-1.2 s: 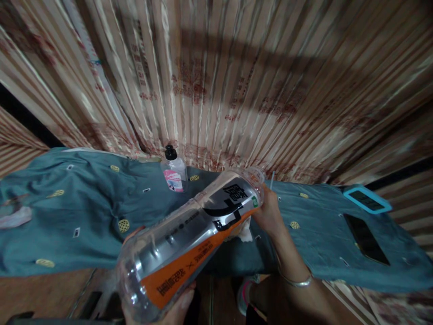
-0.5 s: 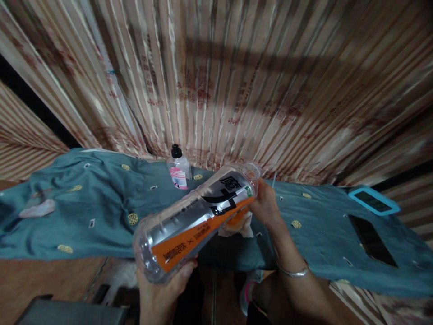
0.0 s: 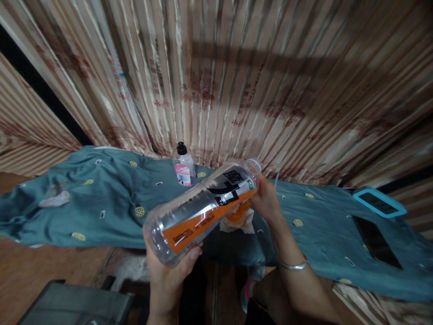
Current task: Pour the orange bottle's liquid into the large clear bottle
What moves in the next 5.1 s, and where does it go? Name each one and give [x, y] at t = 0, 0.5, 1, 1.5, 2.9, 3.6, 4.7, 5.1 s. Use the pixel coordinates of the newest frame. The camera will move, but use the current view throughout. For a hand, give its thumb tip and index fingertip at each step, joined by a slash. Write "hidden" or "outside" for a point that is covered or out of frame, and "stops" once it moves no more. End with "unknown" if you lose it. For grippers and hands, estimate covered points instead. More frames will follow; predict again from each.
left hand: [201, 240]/[166, 216] [202, 244]/[165, 214] [204, 245]/[164, 212] [207, 248]/[162, 212] [203, 242]/[164, 215] unknown

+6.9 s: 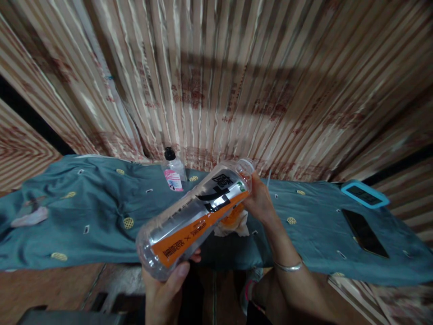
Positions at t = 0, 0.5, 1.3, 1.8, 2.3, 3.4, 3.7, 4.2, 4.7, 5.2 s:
left hand: [189, 257]/[179, 240] [182, 254]/[174, 240] [179, 251]/[171, 239] [179, 252]/[171, 241] [182, 253]/[171, 236] [182, 258]/[178, 245] [177, 257]/[173, 241] [181, 257]/[178, 246] [181, 256]/[174, 243] [185, 259]/[179, 251]
right hand: [232, 188]/[237, 177] [230, 188]/[238, 170] [229, 196]/[231, 177] [235, 197]/[236, 172] [230, 194]/[234, 181] [232, 196]/[232, 180] [232, 197]/[233, 179] [233, 195]/[230, 180] stops

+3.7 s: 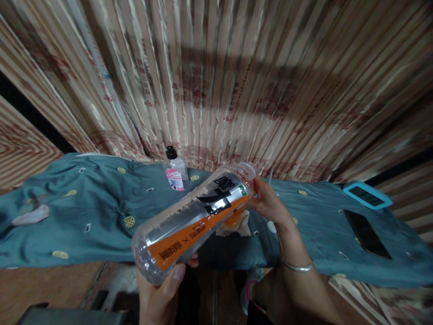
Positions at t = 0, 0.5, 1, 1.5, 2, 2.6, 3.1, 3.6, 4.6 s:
left hand: [179, 257]/[175, 240] [183, 257]/[180, 246] [183, 256]/[175, 242] [187, 259]/[180, 251] [183, 257]/[171, 244] [182, 260]/[170, 247] [183, 259]/[174, 247] [182, 259]/[170, 251] [187, 253]/[165, 232]

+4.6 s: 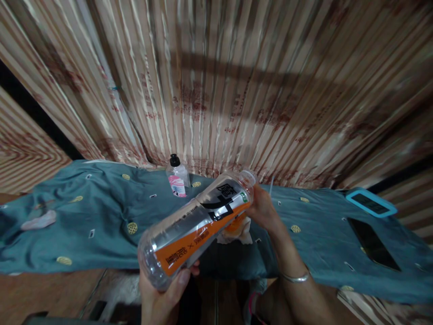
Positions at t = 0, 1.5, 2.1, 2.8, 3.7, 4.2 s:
clear plastic bottle with orange and silver label: [196, 228] [199, 227] [198, 230] [198, 235] stops
left hand: [189, 258]/[167, 238] [195, 260]/[168, 236] [197, 263]/[166, 237] [198, 265]/[169, 246] unknown

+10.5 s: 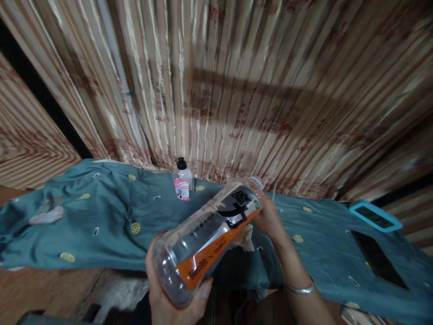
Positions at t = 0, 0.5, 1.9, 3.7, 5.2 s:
clear plastic bottle with orange and silver label: [206, 241] [204, 242] [213, 237] stops

